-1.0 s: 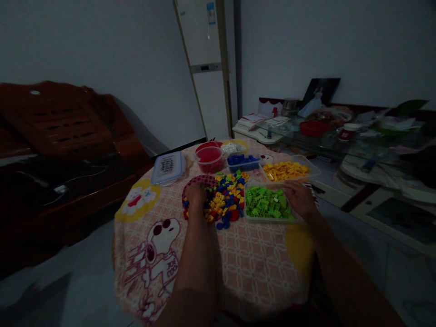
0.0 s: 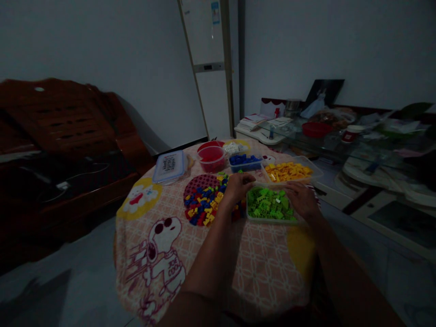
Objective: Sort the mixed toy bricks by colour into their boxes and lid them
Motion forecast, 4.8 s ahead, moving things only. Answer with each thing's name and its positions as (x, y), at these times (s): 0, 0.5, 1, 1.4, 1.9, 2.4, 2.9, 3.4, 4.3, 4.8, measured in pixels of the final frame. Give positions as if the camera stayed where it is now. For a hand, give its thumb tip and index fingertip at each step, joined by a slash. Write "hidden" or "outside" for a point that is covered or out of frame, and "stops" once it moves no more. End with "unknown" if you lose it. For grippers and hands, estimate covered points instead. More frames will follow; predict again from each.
left hand: (253, 185)/(255, 182) (219, 181)/(222, 177) (210, 189)/(213, 186) (211, 191)/(214, 188) (231, 182)/(234, 180) (243, 187)/(247, 184) (214, 192)/(216, 188) (217, 184)/(220, 180) (218, 183)/(221, 181) (217, 188)/(220, 185)

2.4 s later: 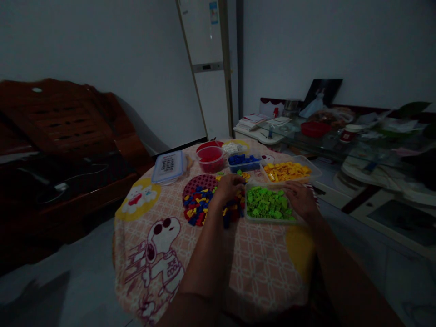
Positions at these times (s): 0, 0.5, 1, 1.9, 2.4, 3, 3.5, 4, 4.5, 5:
left hand: (242, 187)/(246, 184) (213, 192)/(215, 188) (216, 185)/(219, 180) (217, 183)/(220, 181) (216, 189)/(219, 186) (245, 184)/(249, 181) (241, 182)/(245, 178) unknown

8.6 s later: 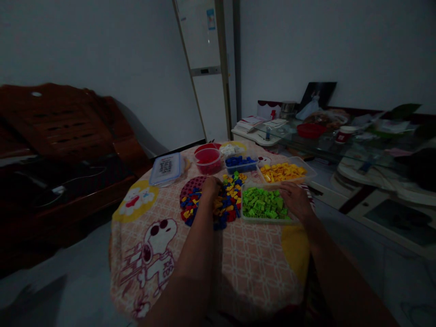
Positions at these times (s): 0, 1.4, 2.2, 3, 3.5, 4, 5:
left hand: (218, 187)/(223, 185) (212, 188)/(216, 185) (222, 183)/(224, 182) (221, 188)/(225, 186) (218, 193)/(222, 189) (227, 184)/(231, 183) (224, 185)/(226, 179)

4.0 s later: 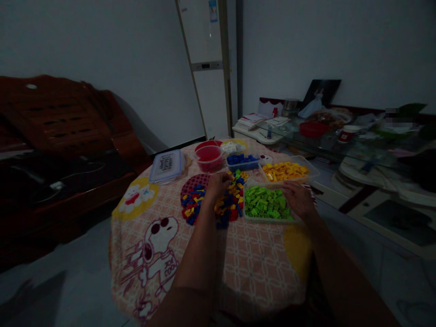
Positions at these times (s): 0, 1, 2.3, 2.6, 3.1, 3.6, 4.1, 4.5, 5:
left hand: (229, 183)/(233, 181) (226, 184)/(228, 177) (241, 177)/(248, 171) (238, 179)/(244, 174) (222, 180)/(227, 177) (249, 179)/(255, 177) (246, 181)/(252, 177) (228, 185)/(231, 182) (225, 185)/(227, 183)

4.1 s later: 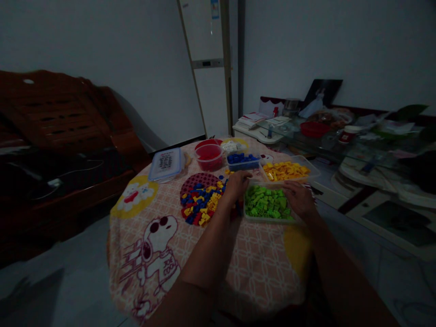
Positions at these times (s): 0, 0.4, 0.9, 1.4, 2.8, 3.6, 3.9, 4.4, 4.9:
left hand: (247, 180)/(252, 177) (229, 184)/(231, 182) (225, 185)/(227, 182) (231, 176)/(233, 177) (237, 177)/(242, 176) (246, 180)/(250, 174) (242, 181)/(240, 179) (237, 175)/(238, 178) (241, 184)/(245, 185)

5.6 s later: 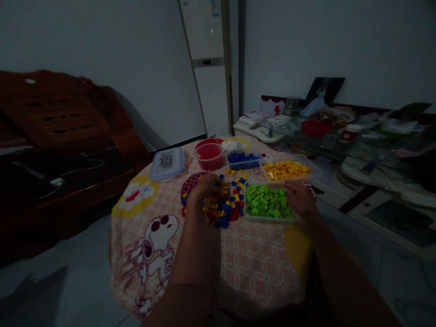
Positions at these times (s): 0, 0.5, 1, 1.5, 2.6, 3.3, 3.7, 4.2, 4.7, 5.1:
clear box of yellow bricks: (290, 170) (290, 170) (290, 170) (290, 170) (277, 172) (257, 174) stops
left hand: (220, 190)/(222, 187) (247, 176)/(251, 172) (245, 185)/(249, 181) (238, 179)/(239, 181) (245, 191)/(244, 189) (247, 192)/(247, 192) (247, 191)/(247, 192) (238, 183)/(241, 186) (221, 175)/(224, 169) (229, 175)/(230, 173)
right hand: (285, 188)/(279, 188) (284, 188)/(279, 187) (285, 189)/(279, 187) (285, 189)/(278, 187) (303, 170)/(299, 169) (285, 175)/(279, 170) (310, 187)/(305, 183) (302, 180)/(298, 175) (297, 183)/(293, 177) (297, 182)/(291, 177)

